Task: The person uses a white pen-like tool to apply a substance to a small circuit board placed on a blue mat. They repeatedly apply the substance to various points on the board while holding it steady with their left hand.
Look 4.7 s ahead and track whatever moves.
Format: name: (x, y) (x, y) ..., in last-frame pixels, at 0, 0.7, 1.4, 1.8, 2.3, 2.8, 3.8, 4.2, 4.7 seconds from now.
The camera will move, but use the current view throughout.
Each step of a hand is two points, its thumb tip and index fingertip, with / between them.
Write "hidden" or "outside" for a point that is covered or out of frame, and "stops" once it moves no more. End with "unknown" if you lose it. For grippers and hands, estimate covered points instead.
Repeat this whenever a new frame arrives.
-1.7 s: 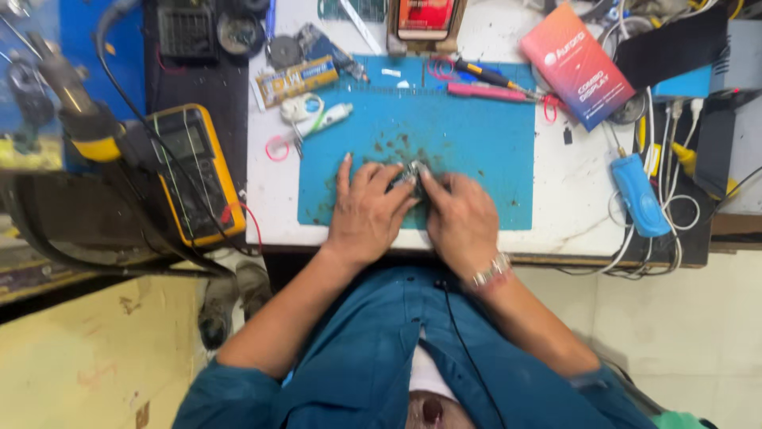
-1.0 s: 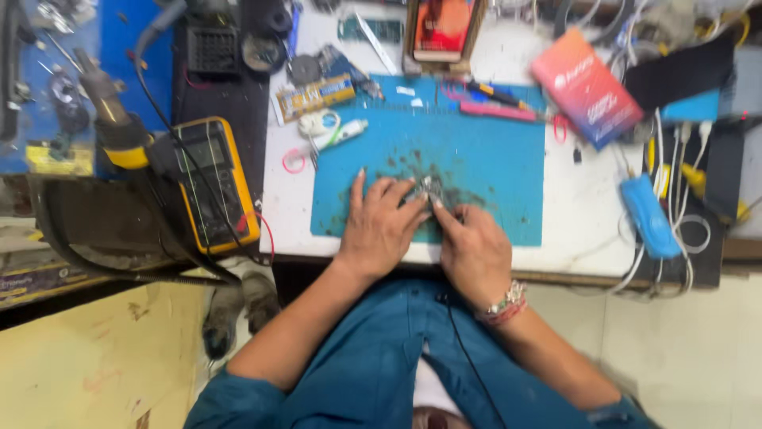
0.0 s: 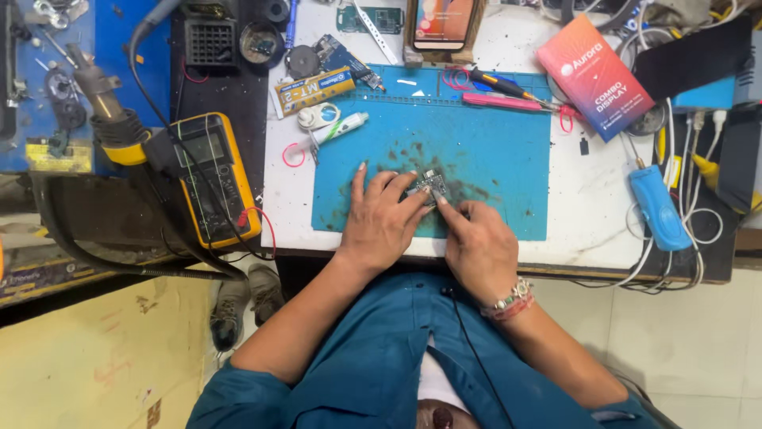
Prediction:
white pen-like brush tool: (437, 194) (438, 186) (432, 173) (431, 174) (432, 185) (428, 172) (437, 178) (439, 189) (436, 161)
right hand: (455, 220)/(436, 194) (448, 202)/(437, 183) (447, 192)/(436, 176) (448, 196)/(436, 179) (449, 206)/(435, 189) (447, 203)/(435, 187) (454, 203)/(441, 184) (453, 210)/(439, 189) (453, 193)/(442, 174)

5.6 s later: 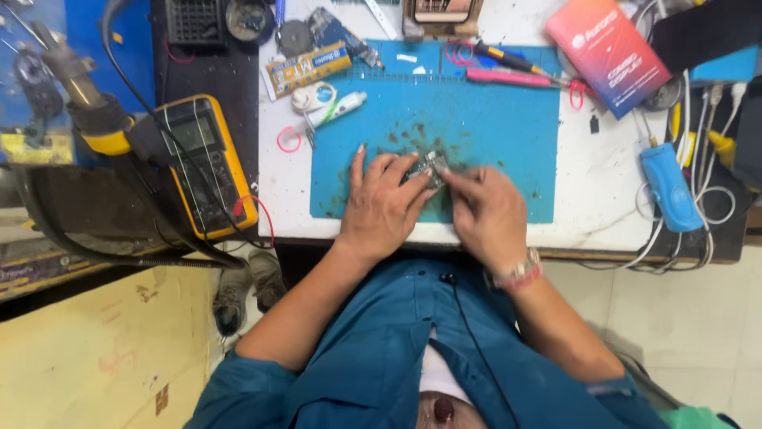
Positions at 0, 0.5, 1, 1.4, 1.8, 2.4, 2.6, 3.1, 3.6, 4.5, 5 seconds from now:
white pen-like brush tool: (441, 168) (434, 154) (431, 156) (426, 145) (432, 154) (432, 130) (472, 135) (481, 157) (459, 178) (440, 176) (468, 161)
left hand: (429, 193)/(428, 171) (429, 198)/(429, 177) (427, 195)/(427, 175) (427, 197)/(428, 175) (428, 193)/(429, 172) (425, 192)/(425, 171) (428, 196)/(419, 153) (424, 199)/(422, 143) (425, 197)/(414, 151) (426, 197)/(420, 157) (437, 201)/(406, 156)
right hand: (455, 187)/(441, 169) (453, 184)/(439, 166) (450, 187)/(431, 159) (448, 190)/(430, 159) (452, 191)/(430, 158) (458, 157)/(439, 131) (487, 154)/(483, 135) (493, 175)/(498, 166) (476, 188)/(477, 174) (456, 187)/(455, 178) (483, 170)/(484, 156)

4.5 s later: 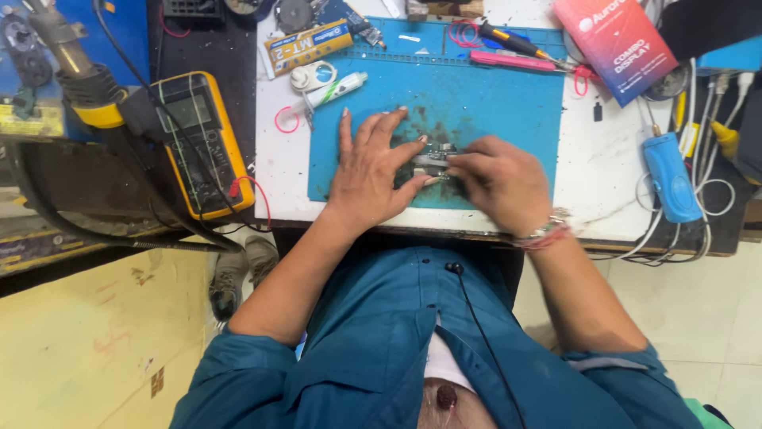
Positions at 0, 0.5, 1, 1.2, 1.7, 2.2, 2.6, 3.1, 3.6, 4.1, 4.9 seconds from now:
white pen-like brush tool: (443, 162) (472, 147) (451, 162) (462, 153) (452, 157) (445, 158) (439, 158) (447, 157) (436, 156) (444, 155) (449, 159)
right hand: (459, 174)/(458, 164) (487, 157)/(488, 143) (466, 173)/(466, 160) (480, 165)/(479, 154) (473, 163)/(464, 157) (476, 168)/(456, 160) (473, 169)/(453, 159) (467, 166)/(451, 157) (463, 165)/(451, 160) (464, 163)/(450, 157) (481, 171)/(464, 161)

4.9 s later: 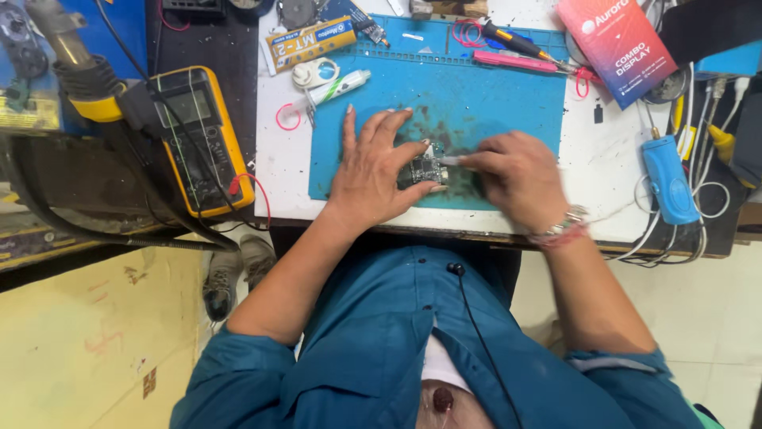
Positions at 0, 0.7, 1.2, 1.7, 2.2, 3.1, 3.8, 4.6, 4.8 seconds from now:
white pen-like brush tool: (451, 161) (453, 145) (438, 143) (437, 149) (442, 150) (447, 166) (433, 161) (442, 178) (433, 163)
right hand: (484, 173)/(466, 162) (477, 153)/(463, 146) (470, 151)/(457, 145) (460, 172)/(443, 156) (460, 170)/(442, 150) (463, 183)/(447, 164) (462, 188)/(443, 168) (462, 204)/(444, 178) (460, 200)/(442, 176)

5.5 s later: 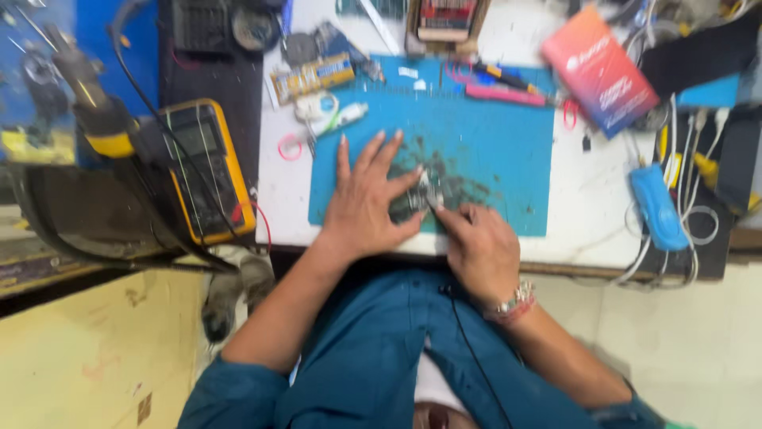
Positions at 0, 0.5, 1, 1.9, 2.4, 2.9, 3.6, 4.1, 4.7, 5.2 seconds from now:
small circuit board: (423, 193) (416, 189) (416, 194) (415, 194) (416, 192) (426, 183) (431, 185) (426, 182) (427, 175) (428, 182)
white pen-like brush tool: (435, 201) (429, 181) (426, 178) (427, 179) (425, 178) (475, 177) (444, 186) (440, 169) (441, 156) (445, 182)
left hand: (422, 217)/(421, 171) (421, 215)/(419, 166) (417, 217)/(417, 166) (416, 220)/(418, 172) (413, 213)/(419, 162) (422, 210)/(409, 169) (433, 208)/(419, 168) (428, 204)/(421, 171) stops
right hand: (453, 226)/(436, 199) (453, 219)/(436, 195) (451, 212)/(431, 187) (453, 217)/(434, 197) (451, 212)/(430, 186) (487, 200)/(479, 185) (459, 208)/(450, 188) (455, 202)/(445, 182) (460, 194)/(445, 170) (458, 197)/(445, 178)

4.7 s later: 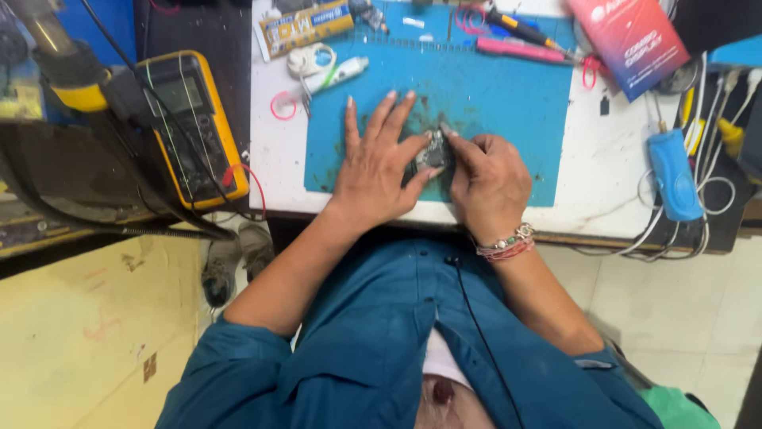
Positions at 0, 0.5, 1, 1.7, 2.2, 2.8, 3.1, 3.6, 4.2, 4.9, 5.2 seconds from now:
white pen-like brush tool: (446, 130) (450, 158) (453, 141) (447, 139) (442, 146) (443, 155) (446, 156) (451, 161) (452, 156) (445, 171) (443, 167)
right hand: (466, 171)/(450, 146) (464, 175)/(451, 154) (466, 175)/(455, 153) (462, 172)/(451, 154) (459, 176)/(444, 154) (457, 180)/(444, 158) (460, 176)/(446, 154) (464, 179)/(449, 152) (463, 180)/(451, 158) (460, 186)/(445, 164) (460, 188)/(444, 165)

